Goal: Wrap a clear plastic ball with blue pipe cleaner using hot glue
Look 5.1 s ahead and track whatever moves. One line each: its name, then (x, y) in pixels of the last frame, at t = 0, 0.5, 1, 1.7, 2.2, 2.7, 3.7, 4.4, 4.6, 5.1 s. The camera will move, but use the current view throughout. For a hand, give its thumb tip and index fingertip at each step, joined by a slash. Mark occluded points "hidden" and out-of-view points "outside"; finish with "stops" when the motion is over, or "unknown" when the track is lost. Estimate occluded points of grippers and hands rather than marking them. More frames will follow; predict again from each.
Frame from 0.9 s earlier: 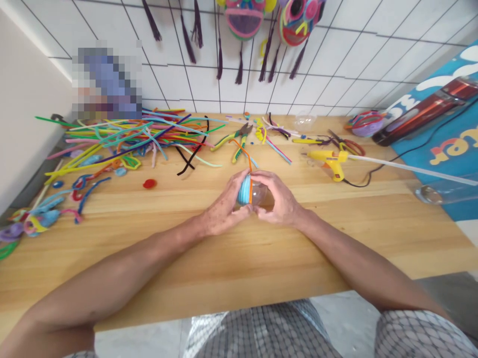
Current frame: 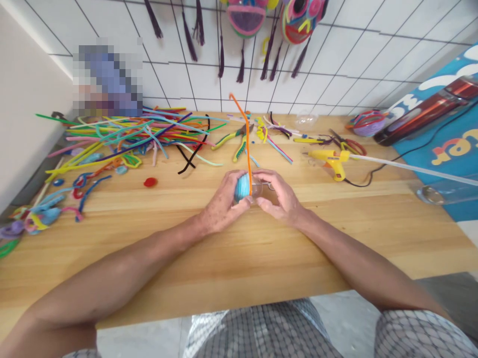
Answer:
orange pipe cleaner: (248, 142) (251, 117) (292, 126) (275, 142) (261, 144) (252, 138) (248, 127) stops
yellow hot glue gun: (334, 160) (334, 160) (334, 160) (334, 160) (334, 160) (331, 153) (288, 173) (284, 173) stops
left hand: (251, 199)/(249, 174) (252, 204)/(257, 177) (254, 204)/(258, 176) (254, 204)/(258, 177) (253, 200)/(251, 176) (251, 198)/(256, 175) (247, 195)/(249, 165) stops
right hand: (256, 200)/(253, 177) (254, 196)/(251, 185) (255, 193)/(257, 189) (256, 189)/(257, 183) (335, 174)/(340, 188) (329, 161)/(329, 157) (283, 183)/(282, 169) (282, 183)/(279, 171) stops

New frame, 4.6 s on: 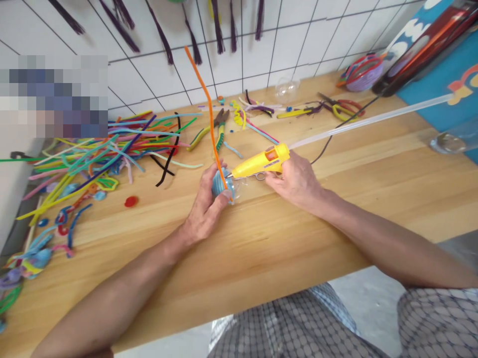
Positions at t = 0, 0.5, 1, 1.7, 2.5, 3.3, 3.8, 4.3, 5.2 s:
orange pipe cleaner: (211, 114) (207, 113) (209, 119) (209, 124) (211, 135) (233, 96) (231, 134) (229, 142) (231, 138)
yellow hot glue gun: (264, 161) (264, 161) (267, 165) (270, 164) (322, 127) stops
left hand: (228, 194)/(220, 162) (228, 195)/(220, 162) (229, 194)/(220, 161) (230, 194)/(221, 163) (234, 194)/(229, 167) (235, 196)/(233, 168) (235, 197)/(232, 169) (234, 198)/(232, 167) (238, 203)/(230, 164)
right hand: (269, 169)/(263, 158) (270, 170)/(264, 160) (271, 173)/(265, 161) (270, 173)/(266, 164) (319, 142)/(330, 132) (218, 177)/(227, 167) stops

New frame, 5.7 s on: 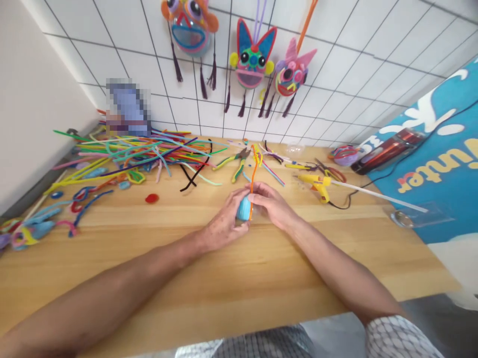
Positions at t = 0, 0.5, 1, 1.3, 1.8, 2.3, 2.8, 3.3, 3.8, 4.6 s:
orange pipe cleaner: (254, 174) (254, 174) (255, 176) (255, 175) (254, 177) (253, 170) (256, 173) (257, 170) (245, 170) (245, 162)
left hand: (246, 221)/(253, 189) (246, 219)/(254, 189) (251, 222)/(252, 188) (250, 215)/(249, 188) (249, 217)/(251, 192) (250, 212)/(247, 190) (250, 216)/(249, 191) (251, 215)/(250, 194) (244, 210)/(244, 193) (244, 212)/(245, 193)
right hand: (246, 197)/(246, 189) (247, 200)/(247, 185) (246, 200)/(247, 186) (245, 201)/(247, 186) (247, 197)/(247, 189) (245, 202)/(245, 191) (247, 199)/(247, 190) (245, 201)/(247, 191) (248, 201)/(247, 189) (258, 196)/(255, 193)

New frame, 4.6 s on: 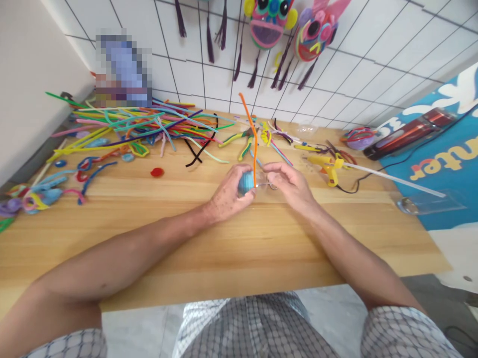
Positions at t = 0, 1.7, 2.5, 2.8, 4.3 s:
orange pipe cleaner: (255, 137) (264, 132) (253, 131) (249, 132) (275, 132)
yellow hot glue gun: (329, 166) (322, 155) (289, 174) (287, 175) (303, 177)
left hand: (252, 190)/(254, 171) (252, 189)/(253, 168) (253, 187)/(257, 166) (253, 187)/(259, 166) (256, 192)/(265, 171)
right hand: (268, 174)/(264, 172) (307, 166)/(310, 165) (279, 183)/(281, 171) (278, 184)/(280, 172) (291, 186)/(291, 183)

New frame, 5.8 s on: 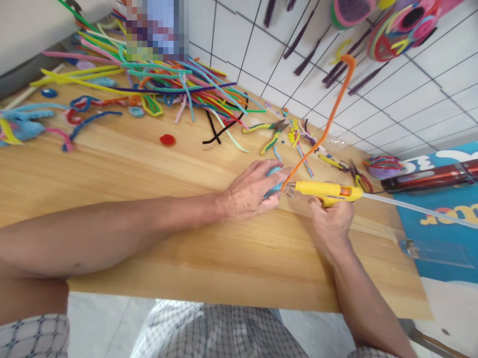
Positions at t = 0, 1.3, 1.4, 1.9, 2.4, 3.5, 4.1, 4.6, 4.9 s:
orange pipe cleaner: (326, 132) (321, 133) (320, 134) (313, 137) (317, 135) (317, 145) (295, 154) (302, 160) (303, 163)
yellow hot glue gun: (329, 192) (329, 190) (329, 190) (350, 175) (346, 185) (350, 187) stops
left hand: (274, 194)/(292, 176) (273, 195)/(293, 170) (273, 196)/(294, 169) (272, 196)/(288, 165) (273, 196)/(288, 167) (273, 198)/(294, 173) (273, 199)/(293, 172) (274, 201)/(296, 176) (281, 194)/(296, 171)
right hand: (311, 198)/(312, 199) (309, 196)/(312, 205) (309, 195)/(310, 202) (335, 180)/(336, 177) (339, 196)/(349, 193) (285, 178)/(287, 173) (283, 178)/(285, 166) (283, 181)/(280, 171) (290, 174)/(285, 170)

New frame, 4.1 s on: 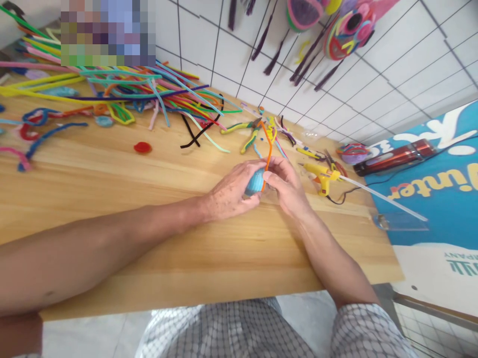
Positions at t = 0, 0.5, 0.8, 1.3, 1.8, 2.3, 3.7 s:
orange pipe cleaner: (270, 149) (277, 154) (278, 157) (278, 160) (279, 159) (287, 152) (277, 160)
left hand: (256, 194)/(271, 166) (257, 196)/(274, 170) (261, 188)/(272, 166) (258, 198)/(273, 160) (267, 202)/(274, 161) (267, 194)/(269, 163) (265, 197)/(270, 173)
right hand: (261, 173)/(264, 162) (262, 176)/(260, 167) (267, 169)/(264, 166) (273, 162)/(270, 167) (274, 165)/(268, 165) (267, 173)/(269, 160) (266, 175)/(266, 166)

